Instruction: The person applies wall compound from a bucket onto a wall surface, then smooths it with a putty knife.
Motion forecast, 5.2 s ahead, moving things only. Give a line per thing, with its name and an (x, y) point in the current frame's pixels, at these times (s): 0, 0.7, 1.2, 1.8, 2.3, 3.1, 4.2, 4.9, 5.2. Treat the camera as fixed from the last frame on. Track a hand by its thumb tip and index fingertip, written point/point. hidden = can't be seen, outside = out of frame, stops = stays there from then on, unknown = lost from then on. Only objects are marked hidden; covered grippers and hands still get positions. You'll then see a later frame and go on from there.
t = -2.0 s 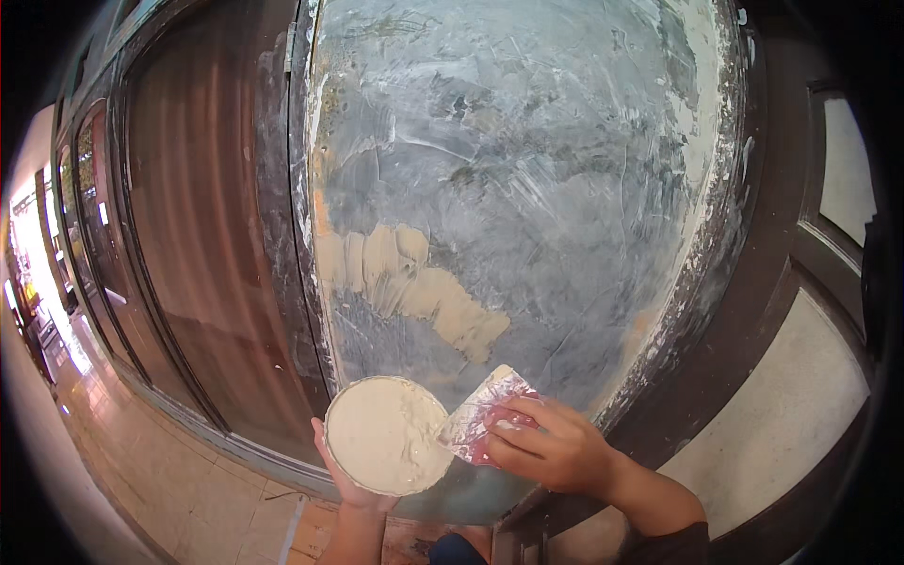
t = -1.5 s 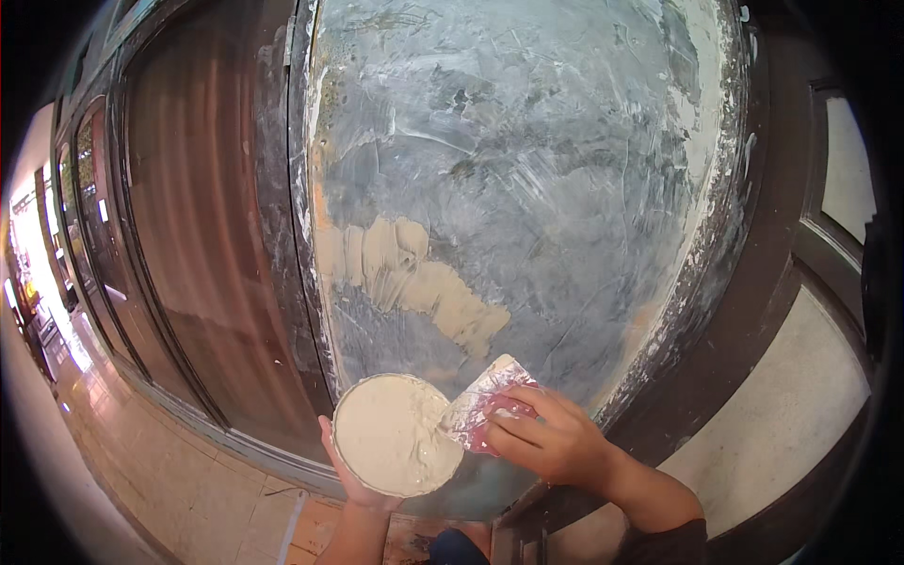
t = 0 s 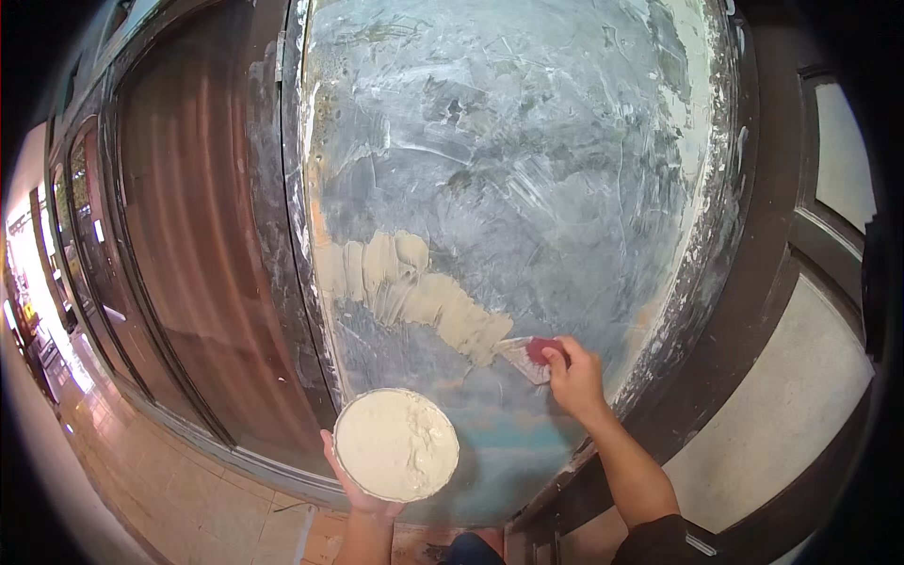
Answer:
red putty knife: (534, 357) (523, 370) (523, 374) (545, 350) (528, 367) (496, 421) (547, 355) (550, 345) (550, 342)
right hand: (547, 353)/(551, 346) (540, 362)/(544, 353) (538, 364)/(542, 358) (556, 343)/(560, 338) (547, 365)/(547, 358) (507, 458)/(501, 446) (561, 346)/(566, 338) (561, 336)/(566, 327) (561, 333)/(567, 326)

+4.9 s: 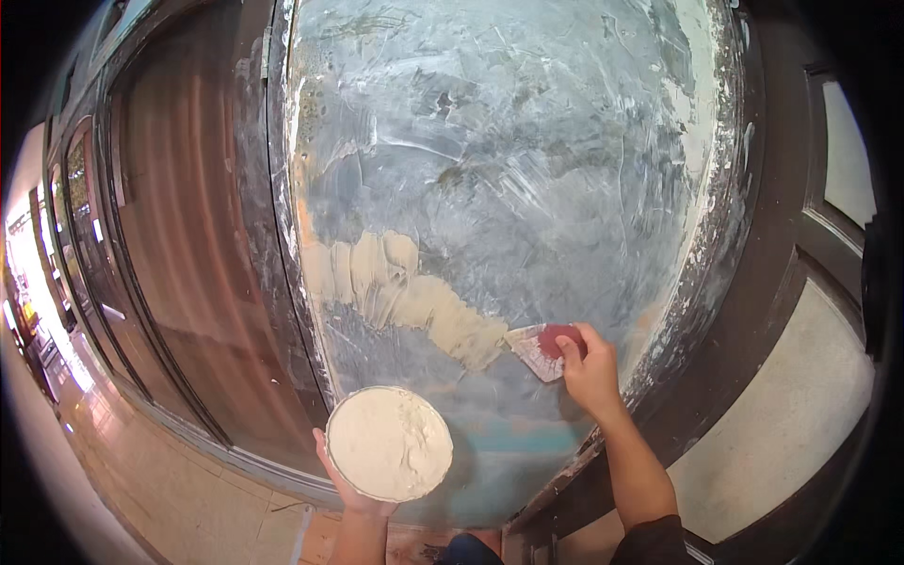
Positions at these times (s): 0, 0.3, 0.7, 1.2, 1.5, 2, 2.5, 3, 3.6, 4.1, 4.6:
red putty knife: (545, 349) (546, 346) (546, 345) (546, 344) (527, 365) (506, 399) (475, 434) (484, 417) (554, 349) (552, 346) (556, 341)
right hand: (556, 340)/(563, 330) (557, 337)/(563, 329) (555, 337)/(560, 331) (558, 336)/(562, 330) (544, 353)/(549, 345) (541, 406)/(534, 393) (495, 469)/(486, 458) (504, 452)/(493, 438) (570, 340)/(575, 332) (566, 334)/(571, 328) (569, 328)/(573, 324)

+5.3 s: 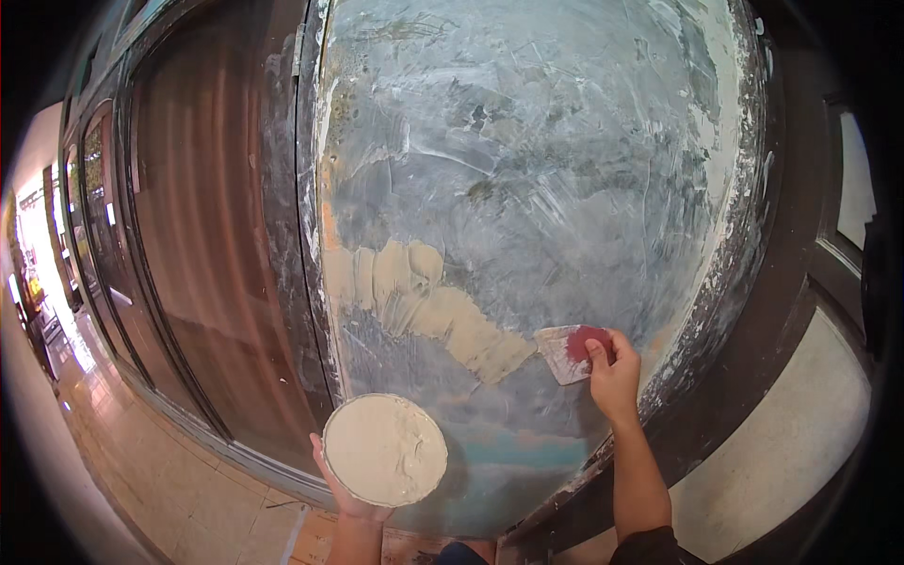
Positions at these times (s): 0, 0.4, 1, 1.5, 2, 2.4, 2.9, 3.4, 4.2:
round tub of cream wall compound: (384, 449) (378, 453) (369, 459) (367, 461) (366, 463) (364, 464) (370, 468) (410, 481) (432, 464)
red putty knife: (572, 352) (566, 361) (564, 362) (547, 372) (528, 388) (569, 359) (519, 401) (506, 449) (505, 455)
right hand: (587, 341)/(590, 340) (576, 350)/(580, 347) (576, 353)/(581, 349) (559, 361)/(567, 355) (538, 380)/(545, 371) (583, 349)/(584, 347) (533, 388)/(535, 382) (508, 423)/(499, 426) (525, 477)/(507, 464)

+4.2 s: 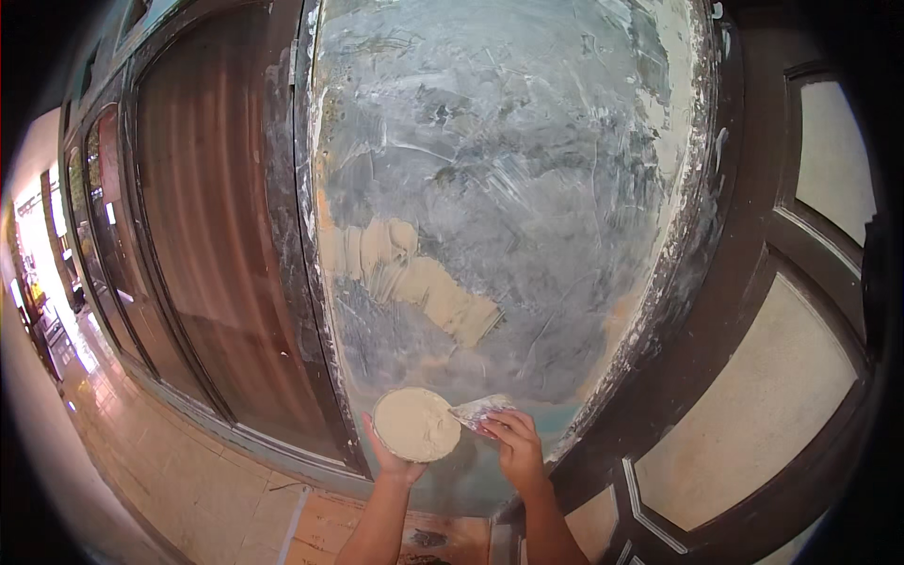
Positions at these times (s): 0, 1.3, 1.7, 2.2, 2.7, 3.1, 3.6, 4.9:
round tub of cream wall compound: (417, 425) (404, 450) (383, 438) (365, 432) (369, 429) (390, 429) (387, 426) (386, 415)
red putty knife: (483, 415) (466, 446) (444, 437) (432, 434) (420, 431) (465, 415) (509, 375) (508, 366)
left hand: (359, 413)/(409, 393) (350, 435)/(399, 417) (330, 420)/(380, 407) (317, 412)/(366, 403) (321, 407)/(371, 399) (337, 410)/(386, 399) (333, 417)/(376, 399) (335, 404)/(378, 387)
right hand: (503, 437)/(484, 424) (479, 468)/(460, 459) (456, 462)/(436, 452) unknown

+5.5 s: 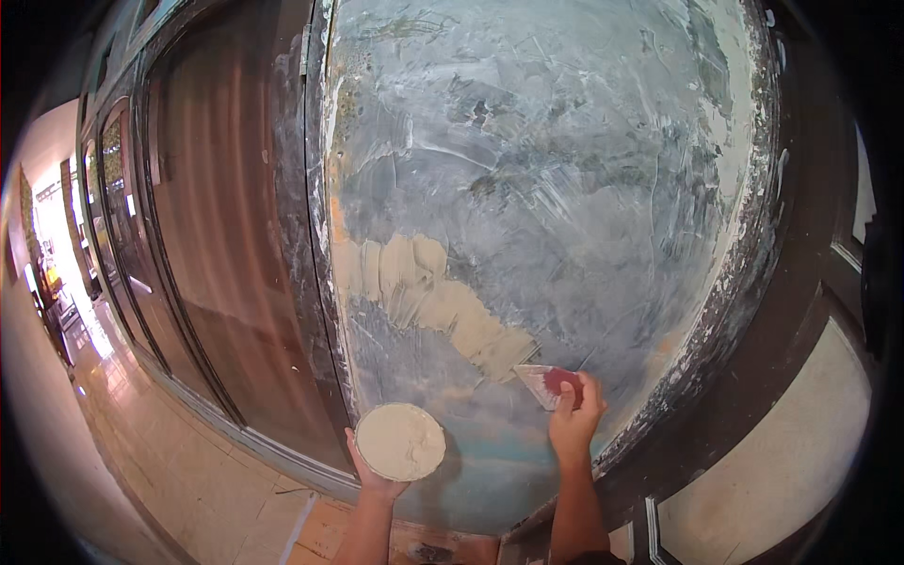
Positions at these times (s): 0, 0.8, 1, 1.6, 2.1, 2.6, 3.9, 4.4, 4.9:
round tub of cream wall compound: (400, 442) (399, 448) (396, 449) (401, 448) (419, 441) (431, 445) (444, 437) (450, 437) (444, 443)
red putty knife: (549, 386) (544, 387) (554, 380) (533, 399) (532, 399) (544, 396) (514, 404) (521, 399) (562, 377)
left hand: (344, 430)/(391, 411) (343, 437)/(389, 416) (342, 437)/(387, 417) (342, 437)/(390, 415) (354, 425)/(412, 404) (355, 421)/(424, 398) (368, 411)/(439, 389) (379, 409)/(448, 393) (379, 415)/(443, 401)
right hand: (563, 386)/(571, 375) (555, 385)/(563, 375) (564, 383)/(571, 375) (547, 393)/(555, 383) (550, 376)/(549, 364) (560, 383)/(557, 370) (528, 441)/(513, 430) (540, 430)/(527, 417) (583, 370)/(583, 355)

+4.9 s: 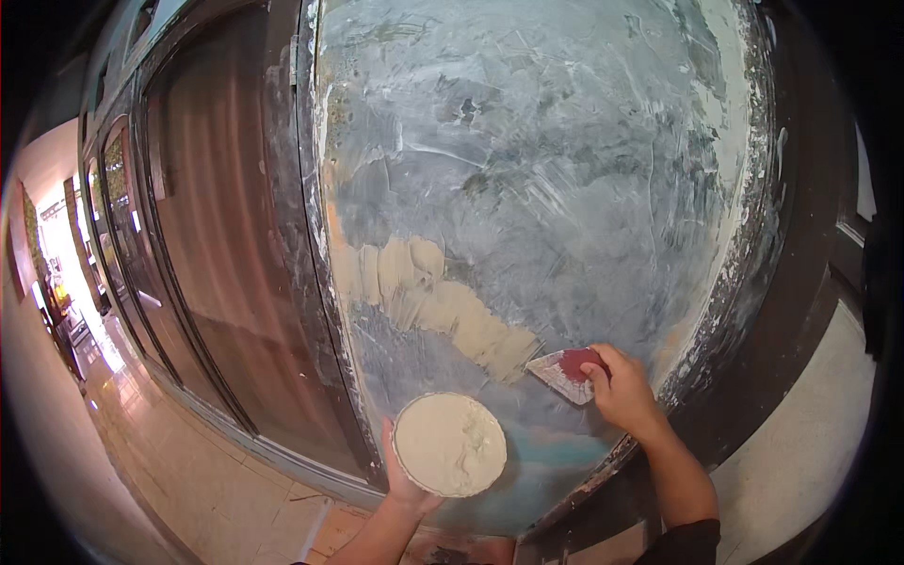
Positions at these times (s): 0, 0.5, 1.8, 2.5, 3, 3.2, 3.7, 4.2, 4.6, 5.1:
round tub of cream wall compound: (449, 445) (444, 444) (433, 447) (434, 448) (432, 451) stops
left hand: (383, 419)/(448, 403) (378, 420)/(442, 405) (365, 425)/(428, 406) (367, 427)/(428, 409) (365, 429)/(428, 410) stops
right hand: (587, 366)/(587, 351) (586, 367)/(586, 355) (579, 377)/(583, 365) (584, 369)/(588, 357) (588, 369)/(593, 356) (572, 379)/(577, 366) (579, 373)/(584, 361) (580, 370)/(586, 357) (590, 363)/(594, 352) (572, 366)/(578, 356)

